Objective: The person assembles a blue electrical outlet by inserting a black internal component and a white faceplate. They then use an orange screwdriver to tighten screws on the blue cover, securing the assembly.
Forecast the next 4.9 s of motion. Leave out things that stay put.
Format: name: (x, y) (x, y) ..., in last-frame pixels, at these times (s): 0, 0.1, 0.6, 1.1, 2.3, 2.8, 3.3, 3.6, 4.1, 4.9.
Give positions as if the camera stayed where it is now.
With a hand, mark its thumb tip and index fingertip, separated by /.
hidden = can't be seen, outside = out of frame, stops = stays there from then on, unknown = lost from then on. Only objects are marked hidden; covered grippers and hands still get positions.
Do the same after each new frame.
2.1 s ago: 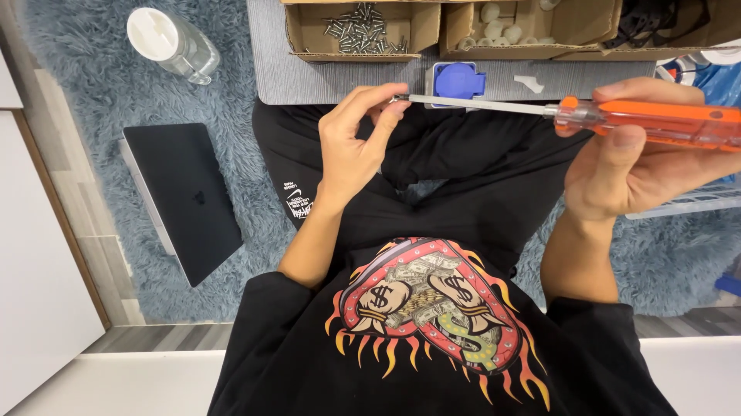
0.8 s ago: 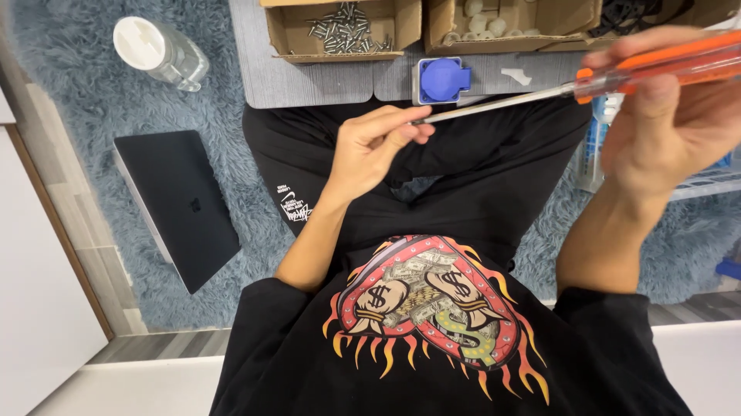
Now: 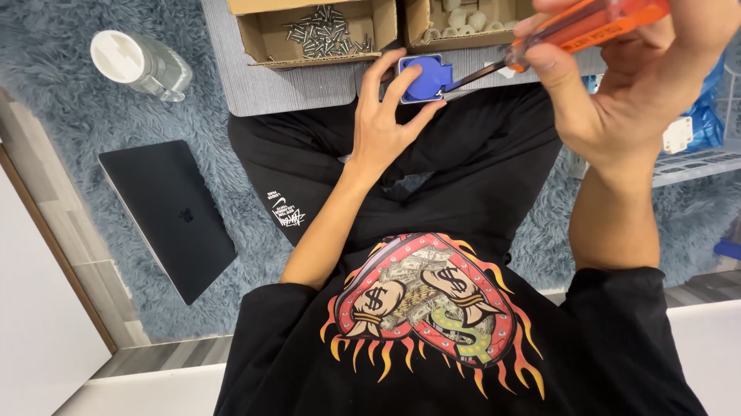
orange-handled screwdriver: (544, 42) (534, 43) (533, 50) (521, 61) (520, 69) (512, 69) (511, 72) (510, 80) (504, 77) (502, 93)
right hand: (535, 41)/outside (533, 61)/outside (482, 53)/outside (506, 73)/(520, 29) (463, 101)/(565, 29) (490, 77)/(524, 20) (498, 93)/(532, 12) (496, 94)/(529, 22) (501, 115)/(527, 24) (529, 83)/(511, 46)

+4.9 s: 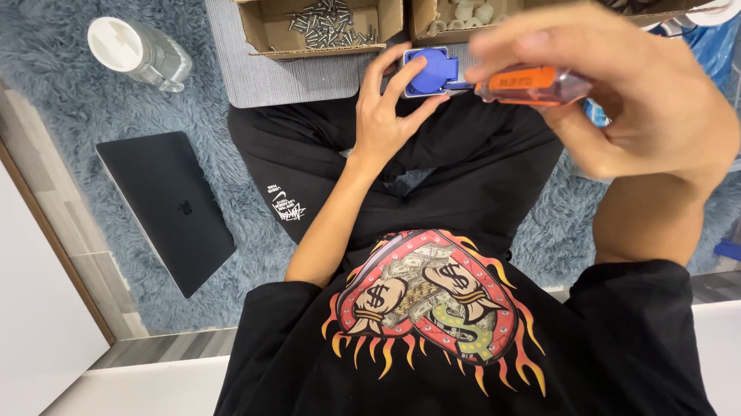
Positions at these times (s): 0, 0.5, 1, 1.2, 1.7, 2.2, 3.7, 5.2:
orange-handled screwdriver: (509, 84) (512, 70) (508, 65) (513, 56) (548, 44) (433, 11) (531, 98) (603, 48)
small silver screw: hidden hidden hidden hidden hidden hidden (348, 74) (456, 91)
left hand: (443, 93)/(422, 62) (444, 94)/(422, 61) (443, 92)/(422, 60) (444, 89)/(422, 60) (439, 91)/(421, 61) (426, 99)/(414, 69) (348, 95)/(337, 66) (434, 116)/(419, 69)
right hand: (537, 75)/(521, 34) (467, 68)/(528, 16) (477, 90)/(524, 15) (476, 52)/outside (570, 43)/(704, 1) (429, 24)/(468, 2) (576, 103)/(655, 89) (626, 30)/outside

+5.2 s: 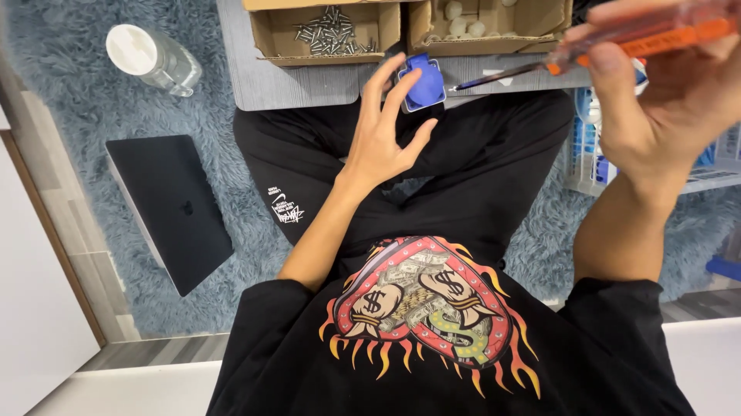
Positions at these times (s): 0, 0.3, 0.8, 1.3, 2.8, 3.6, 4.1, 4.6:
orange-handled screwdriver: (581, 52) (558, 48) (535, 43) (532, 38) (526, 57) (524, 61) (515, 56) (516, 46)
right hand: (601, 37)/outside (569, 37)/outside (525, 49)/(557, 8) (514, 71)/outside (488, 53)/outside (481, 64)/(548, 7) (511, 61)/outside (485, 51)/outside

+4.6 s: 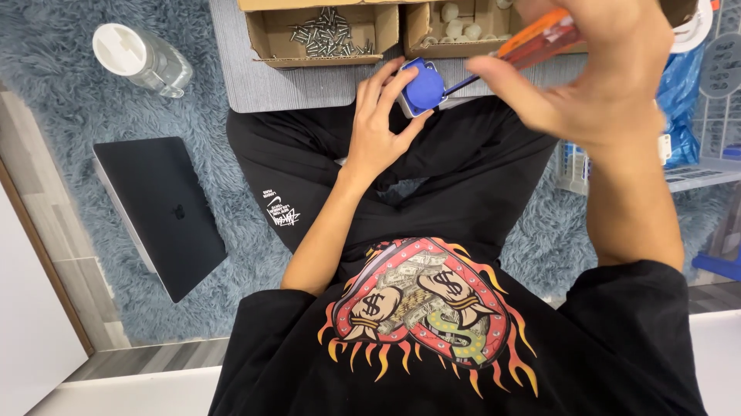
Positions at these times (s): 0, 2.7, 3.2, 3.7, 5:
orange-handled screwdriver: (509, 54) hidden (444, 57) (398, 26) (492, 158)
blue-lidded electrical outlet: (421, 88) (419, 102) (423, 83) (413, 72) (424, 70)
left hand: (429, 112)/(414, 74) (431, 117)/(410, 85) (426, 113)/(413, 74) (416, 91)/(411, 69) (384, 123)/(384, 100)

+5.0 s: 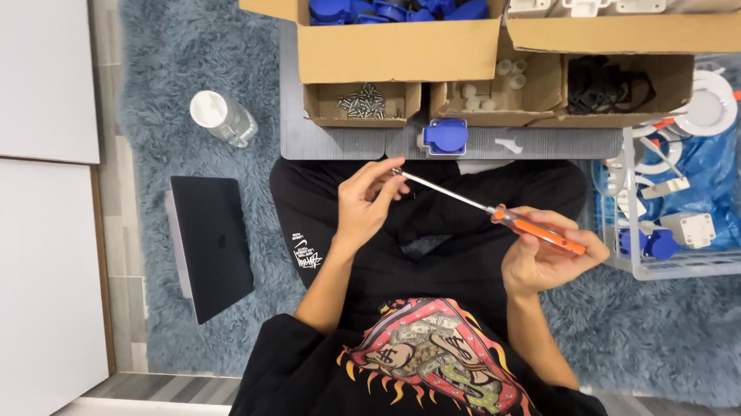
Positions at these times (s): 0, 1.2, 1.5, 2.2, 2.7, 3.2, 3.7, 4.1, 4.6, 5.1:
orange-handled screwdriver: (498, 214) (500, 223) (497, 218) (572, 145) (563, 136) (549, 120) (553, 121) (543, 120) (542, 135) (531, 128)
small silver screw: (396, 171) (407, 234) (411, 232) (462, 150) (469, 141) (477, 133) (479, 138) (479, 131) (475, 142) (471, 142)
left hand: (402, 177)/(403, 158) (406, 239)/(408, 231) (414, 230)/(416, 217) (435, 164)/(419, 133) (444, 166)/(426, 137) stops
right hand: (531, 236)/(573, 237) (524, 223)/(575, 193) (523, 222)/(587, 187) (602, 147)/(689, 127) (583, 140)/(669, 100) (569, 131)/(631, 77) (518, 105)/(618, 78) (555, 129)/(594, 74) (506, 111)/(609, 93) (509, 124)/(535, 112)

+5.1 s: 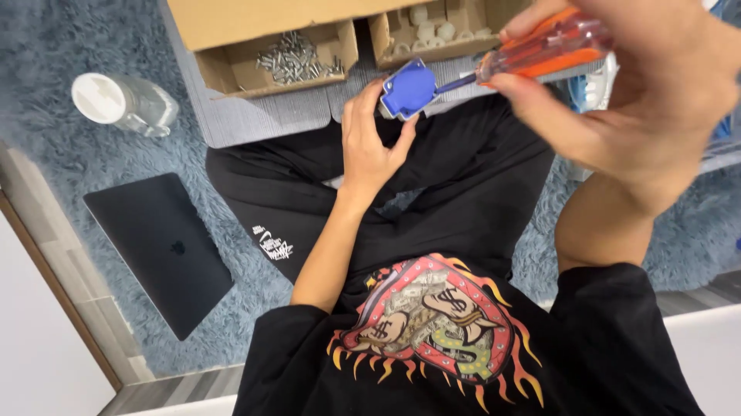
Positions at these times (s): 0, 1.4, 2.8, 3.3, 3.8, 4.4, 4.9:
orange-handled screwdriver: (515, 60) (524, 61) (508, 67) (514, 74) (508, 84) (519, 62) (514, 61)
small silver screw: (435, 92) (443, 89) (445, 104) (438, 95) (436, 85) (441, 80) (445, 81)
right hand: (485, 59)/(519, 34) (530, 79)/(537, 14) (476, 80)/(498, 42) (466, 48)/(551, 22) (518, 92)/(548, 36) (470, 36)/outside (521, 62)/outside

